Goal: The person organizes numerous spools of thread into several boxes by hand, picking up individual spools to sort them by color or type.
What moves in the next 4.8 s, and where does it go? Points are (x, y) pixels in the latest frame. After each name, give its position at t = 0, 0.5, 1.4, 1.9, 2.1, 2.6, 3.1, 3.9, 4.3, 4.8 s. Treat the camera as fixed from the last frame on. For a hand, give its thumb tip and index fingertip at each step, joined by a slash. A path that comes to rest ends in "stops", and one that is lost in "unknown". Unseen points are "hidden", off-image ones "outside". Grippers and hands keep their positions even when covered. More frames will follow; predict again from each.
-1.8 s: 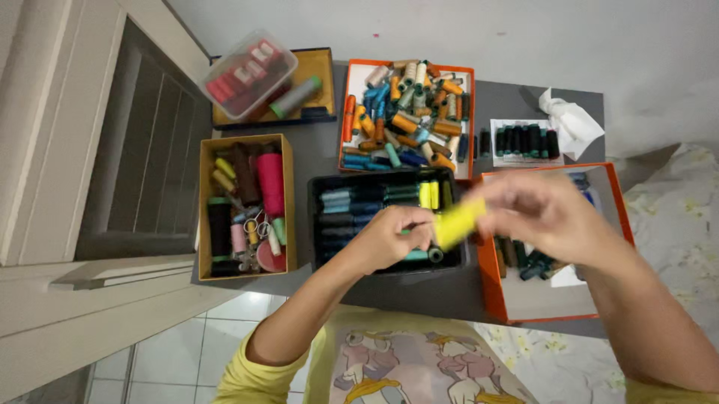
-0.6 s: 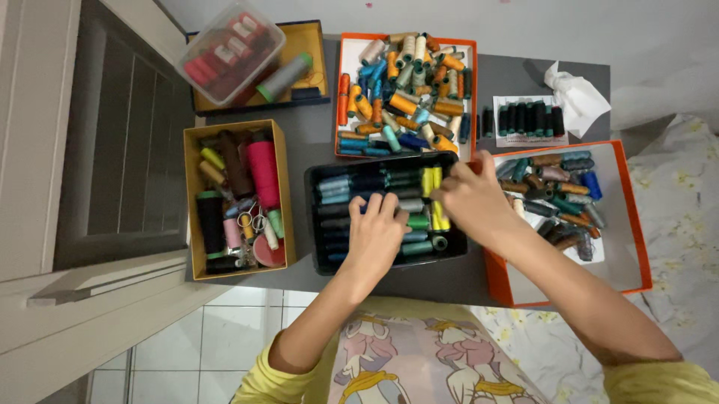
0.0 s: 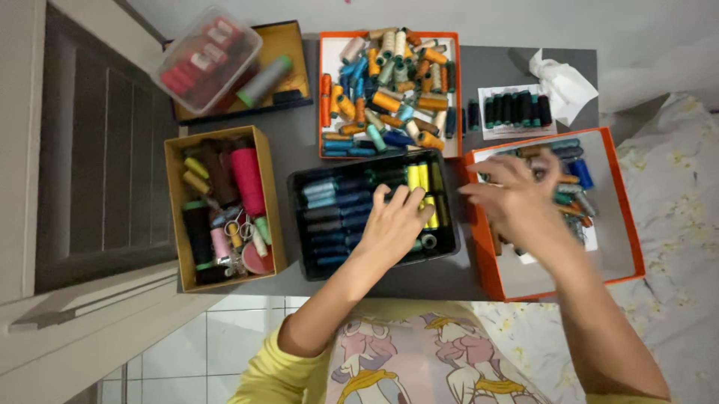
orange-brown thread spool: hidden (492, 212) (492, 212) (492, 212) (494, 213) (636, 177) (582, 204) (506, 152) (554, 255) (524, 288)
left hand: (417, 218)/(425, 210) (409, 220)/(427, 205) (474, 216)/(517, 227) (375, 216)/(399, 209) (371, 215)/(396, 209) (352, 206)/(379, 195) (367, 193)/(369, 161) (472, 268)/(486, 269) (436, 218)/(435, 232) (499, 291)/(501, 302)
right hand: (489, 202)/(470, 192) (608, 195)/(604, 186) (580, 154)/(573, 143) (505, 229)/(493, 201) (497, 232)/(490, 195) (640, 176)/(618, 171) (603, 199)/(593, 179) (530, 163)/(527, 153) (586, 244)/(561, 238) (534, 309)/(525, 286)

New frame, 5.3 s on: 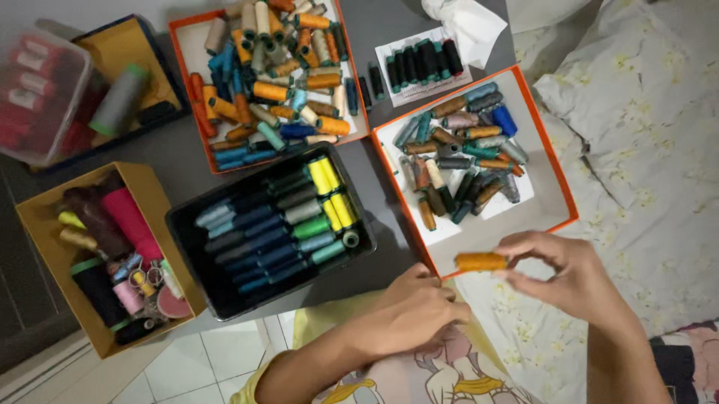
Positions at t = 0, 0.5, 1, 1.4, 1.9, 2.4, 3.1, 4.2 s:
orange-brown thread spool: (482, 261) (469, 244) (452, 238) stops
left hand: (445, 316)/(461, 320) (458, 307)/(484, 280) (276, 307)/(276, 280) (117, 282)/(111, 257) (209, 248)/(193, 229) (251, 229)/(247, 199) (384, 76)/(361, 64) (383, 53)/(362, 64)
right hand: (503, 274)/(501, 247) (488, 237)/(482, 227) (434, 211)/(437, 190) (457, 202)/(455, 173) (376, 212)/(369, 178) (489, 86)/(490, 71) (463, 54)/(458, 48) (407, 40)/(407, 44)

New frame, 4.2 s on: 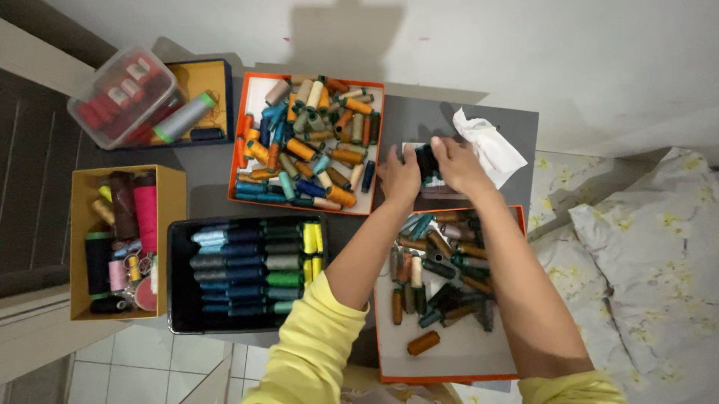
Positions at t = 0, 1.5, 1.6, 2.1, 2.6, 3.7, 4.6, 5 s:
bunch of black thread spools: (428, 162) (143, 278) (160, 274) (224, 311) (201, 273) (139, 253) (146, 240) (163, 230)
left hand: (409, 144)/(392, 143) (138, 271)/(153, 248) (162, 264)/(179, 243) (204, 298)/(227, 274) (186, 275)/(205, 246) (130, 271)/(158, 236) (191, 256)/(138, 218) (207, 256)/(158, 212)
right hand: (432, 140)/(436, 141) (132, 258)/(158, 250) (147, 254)/(175, 247) (244, 287)/(261, 274) (203, 239)/(218, 246) (142, 249)/(145, 222) (185, 228)/(174, 210) (210, 219)/(206, 201)

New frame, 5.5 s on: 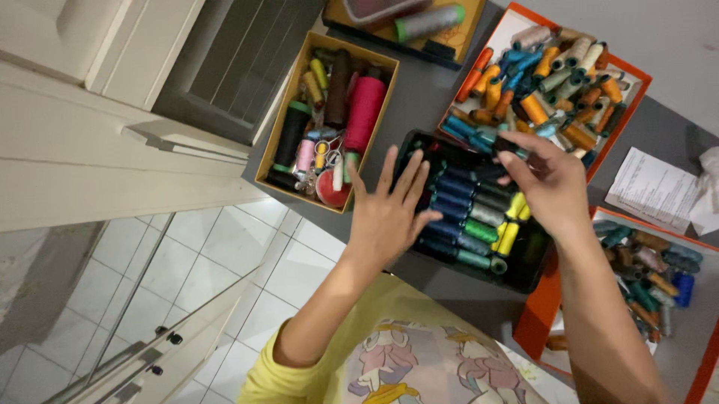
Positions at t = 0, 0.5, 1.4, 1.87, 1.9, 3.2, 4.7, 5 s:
bunch of black thread spools: (428, 159) (431, 163) (427, 168) (433, 166) (434, 166) (420, 182) stops
left hand: (441, 217)/(423, 162) (435, 188)/(426, 147) (405, 180)/(405, 168) (418, 190)/(421, 170) (421, 192)/(421, 170) (429, 198)/(406, 128) (403, 209)/(402, 138) (408, 206)/(410, 138)
right hand: (505, 158)/(504, 136) (504, 161)/(498, 145) (477, 171)/(463, 157) (483, 178)/(467, 161) (480, 179)/(463, 161) (460, 207)/(461, 204) (420, 241)/(416, 225) (432, 232)/(434, 224)

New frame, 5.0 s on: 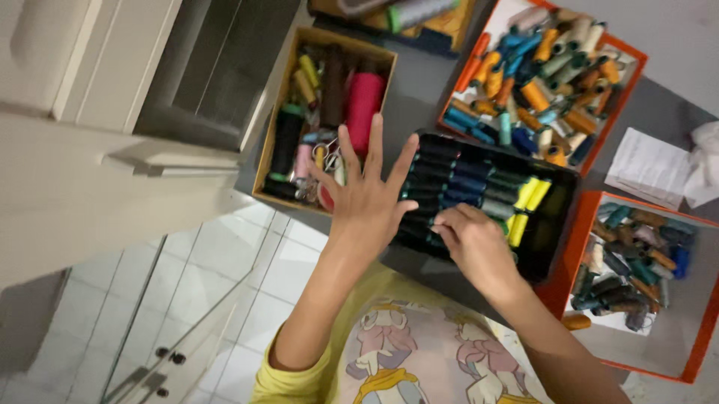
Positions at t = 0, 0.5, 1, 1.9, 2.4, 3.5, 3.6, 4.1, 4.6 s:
black thread spool with teal ends: hidden hidden hidden (521, 199) (412, 240) stops
left hand: (415, 205)/(416, 136) (436, 199)/(446, 131) (455, 158)/(461, 97) (424, 143)/(438, 89) (416, 155)/(433, 103) (413, 163)/(440, 124) (426, 207)/(463, 176) (477, 162)/(467, 151) (525, 92)/(505, 87)
right hand: (440, 229)/(441, 221) (453, 231)/(456, 219) (506, 104)/(514, 100) (518, 213)/(505, 212) (421, 249)/(420, 241) (448, 288)/(446, 275) (446, 288)/(443, 272) (477, 265)/(476, 251) (465, 269)/(464, 258)

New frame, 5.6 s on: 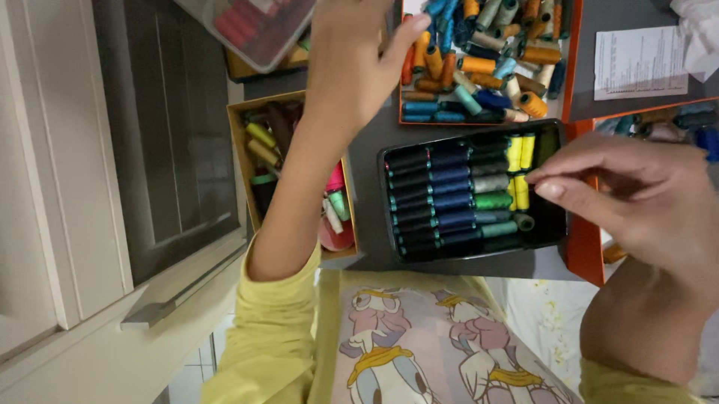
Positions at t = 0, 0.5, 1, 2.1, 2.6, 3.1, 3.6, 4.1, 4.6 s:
black thread spool with teal ends: (419, 251) (419, 251) (417, 247) (417, 245) (526, 135) outside (582, 54) (587, 46) (540, 107)
right hand: (549, 189)/(540, 178) (540, 173)/(531, 172) (544, 173)/(533, 169) (562, 120)/(566, 97) (580, 135)/(575, 100) outside (610, 93)/(607, 58) (581, 126)/(569, 100) (550, 158)/(540, 136)

